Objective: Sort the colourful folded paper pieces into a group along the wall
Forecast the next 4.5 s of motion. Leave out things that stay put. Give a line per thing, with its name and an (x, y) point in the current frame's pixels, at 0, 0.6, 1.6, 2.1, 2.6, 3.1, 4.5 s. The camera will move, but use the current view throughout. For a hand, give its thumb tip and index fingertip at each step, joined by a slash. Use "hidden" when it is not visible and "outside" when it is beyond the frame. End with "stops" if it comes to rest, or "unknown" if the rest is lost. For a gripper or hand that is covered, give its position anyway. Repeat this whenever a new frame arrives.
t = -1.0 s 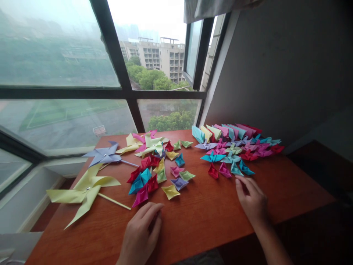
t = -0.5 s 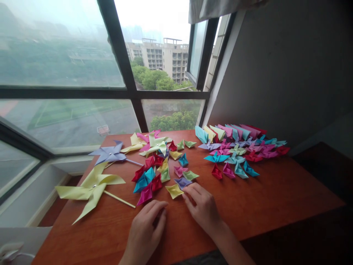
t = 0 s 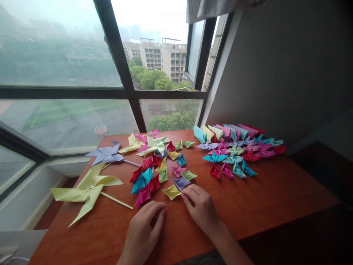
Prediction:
yellow paper boat: (172, 192) (262, 167) (258, 170) (258, 169) (257, 167) (257, 167) (259, 169)
right hand: (184, 194)/(181, 196) (274, 178)/(273, 177) (270, 176)/(268, 176) (268, 175)/(267, 175) (262, 177)/(262, 174) (255, 175)/(254, 172) (244, 178)/(242, 175)

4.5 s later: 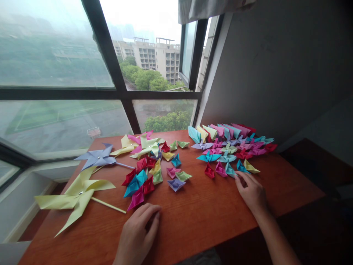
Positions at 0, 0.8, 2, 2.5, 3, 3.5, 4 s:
right hand: (237, 177)/(235, 174) (227, 180)/(224, 177) (216, 182)/(214, 177) (225, 176)/(224, 173) (227, 177)/(225, 177) (233, 177)/(231, 174) (259, 172)/(259, 169)

